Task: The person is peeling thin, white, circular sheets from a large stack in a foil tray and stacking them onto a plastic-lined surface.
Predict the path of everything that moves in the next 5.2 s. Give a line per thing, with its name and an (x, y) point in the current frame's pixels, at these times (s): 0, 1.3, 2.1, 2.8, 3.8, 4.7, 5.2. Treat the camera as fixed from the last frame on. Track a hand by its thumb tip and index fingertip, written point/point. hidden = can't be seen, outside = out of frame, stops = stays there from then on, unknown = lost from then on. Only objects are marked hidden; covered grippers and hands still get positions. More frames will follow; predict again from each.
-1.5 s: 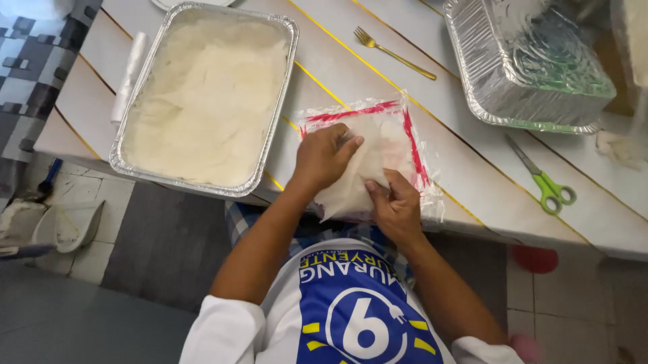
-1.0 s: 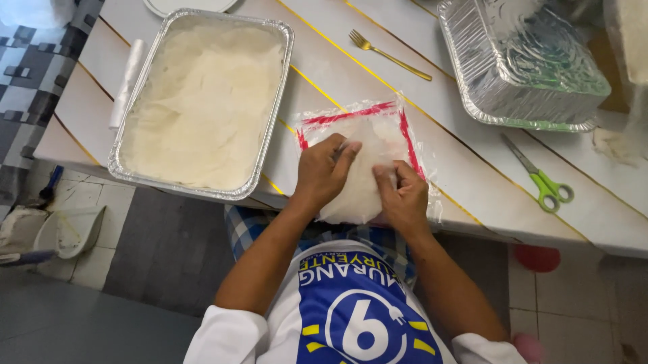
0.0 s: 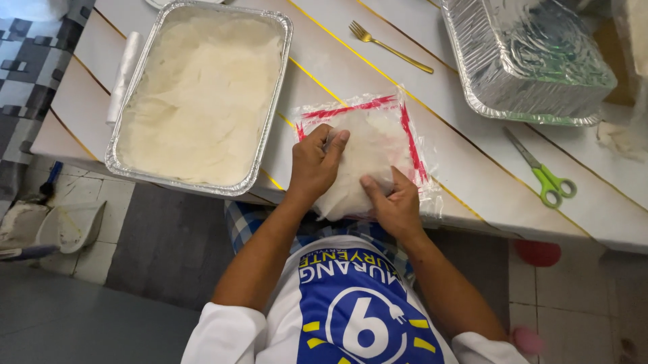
thin white round wrapper sheets: (357, 170) (355, 171) (355, 171) (356, 170) (357, 165) (347, 183) (362, 157)
left hand: (341, 132)/(340, 146) (337, 147)/(329, 157) (333, 152)/(332, 157) (334, 145)/(329, 153) (324, 140)/(318, 151) (376, 161)/(379, 155) (324, 143)/(296, 119)
right hand: (361, 177)/(366, 176) (366, 166)/(365, 171) (375, 163)/(372, 168) (378, 163)/(374, 165) (375, 164)/(374, 168) (354, 174)/(364, 125) (376, 156)/(391, 153)

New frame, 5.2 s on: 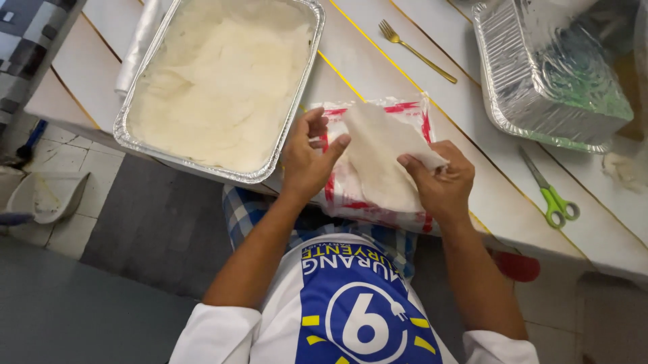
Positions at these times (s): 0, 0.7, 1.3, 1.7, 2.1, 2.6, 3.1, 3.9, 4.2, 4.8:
thin white round wrapper sheets: (385, 157) (382, 169) (391, 171) (386, 171) (386, 170) (385, 174) (378, 174) (376, 174) (375, 172) (380, 178)
left hand: (348, 138)/(320, 111) (380, 131)/(370, 130) (376, 131)/(372, 137) (381, 138)/(373, 136) (380, 144)/(372, 141) (385, 137)/(379, 140) (364, 132)/(358, 136) (360, 134)/(349, 140) (356, 136)/(346, 143) (375, 137)/(367, 142)
right hand: (398, 158)/(414, 157) (410, 169)/(427, 155) (419, 158)/(416, 167) (413, 148)/(419, 150) (415, 146)/(412, 147) (402, 143)/(407, 152) (409, 143)/(408, 155) (416, 147)/(413, 159) (415, 147)/(411, 160) (409, 160)/(411, 169)

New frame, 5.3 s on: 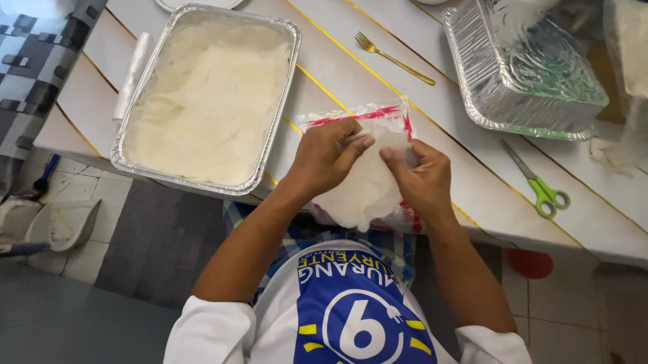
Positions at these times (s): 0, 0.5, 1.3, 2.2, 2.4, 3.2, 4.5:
left hand: (365, 137)/(362, 140) (343, 132)/(340, 142) (335, 135)/(332, 147) (361, 125)/(353, 128) (359, 129)/(351, 132) (339, 133)/(332, 141) (340, 139)/(337, 143)
right hand: (383, 150)/(392, 160) (392, 150)/(393, 163) (395, 154)/(396, 167) (379, 164)/(391, 141) (372, 155)/(380, 159) (375, 155)/(377, 167) (396, 158)/(395, 165)

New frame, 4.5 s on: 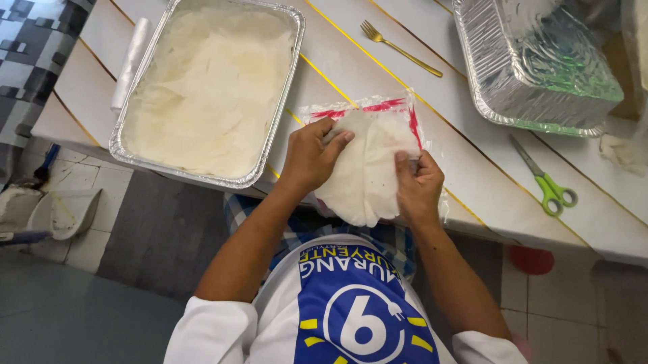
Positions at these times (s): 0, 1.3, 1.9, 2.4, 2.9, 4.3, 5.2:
thin white round wrapper sheets: (367, 169) (361, 165) (354, 171) (352, 175) (352, 173) (349, 174) (356, 172)
right hand: (401, 152)/(400, 159) (397, 159)/(399, 165) (384, 158)/(389, 138) (382, 154)/(400, 128) (382, 151)/(380, 145) (369, 159)/(377, 161) (378, 140)/(381, 148)

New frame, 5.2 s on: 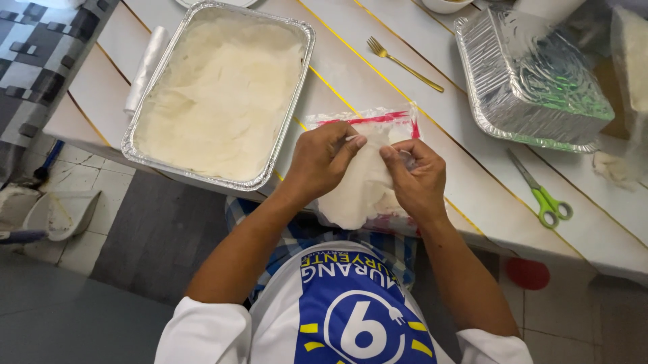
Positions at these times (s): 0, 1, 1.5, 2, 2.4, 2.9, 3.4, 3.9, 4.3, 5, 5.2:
thin white round wrapper sheets: (362, 178) (364, 170) (357, 174) (357, 175) (357, 176) (354, 176) (353, 179) (364, 180) (372, 178) (378, 173) (378, 172)
left hand: (359, 137)/(360, 143) (368, 139)/(373, 141) (355, 137)/(360, 142) (348, 133)/(353, 143) (362, 143)/(356, 145) (362, 140)/(358, 148) (359, 140)/(353, 140) (369, 144)/(366, 142) (374, 141)/(371, 147) stops
right hand: (384, 148)/(386, 156) (376, 170)/(389, 143) (380, 141)/(378, 154) (384, 140)/(381, 153) (378, 147)/(379, 160) (364, 171)/(376, 167) (368, 173)/(378, 173) (378, 177)/(385, 171) (388, 175)/(401, 161) (403, 173)/(408, 170) (402, 168)/(402, 170)

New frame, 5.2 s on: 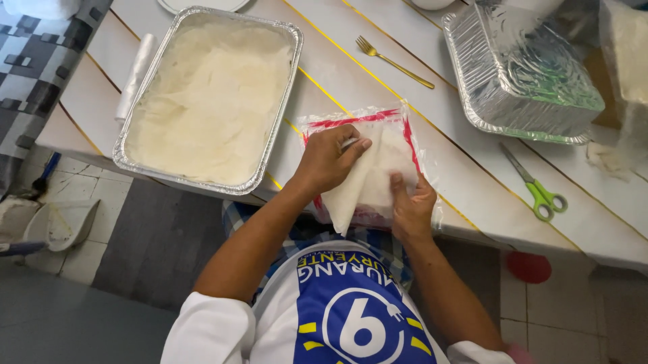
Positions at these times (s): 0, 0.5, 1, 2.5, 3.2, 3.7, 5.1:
thin white round wrapper sheets: (370, 172) (364, 174) (364, 186) (358, 190) (357, 187) (357, 199) (349, 194)
left hand: (363, 140)/(361, 143) (358, 140)/(356, 143) (369, 148)/(369, 149) (357, 152)/(354, 159) (349, 153)/(346, 159) (356, 156)/(357, 163) (344, 150)/(346, 157)
right hand: (393, 167)/(393, 168) (395, 163)/(393, 168) (381, 183)/(381, 164) (376, 161)/(377, 173) (373, 159)/(372, 169) (370, 164)/(369, 172) (368, 154)/(365, 167)

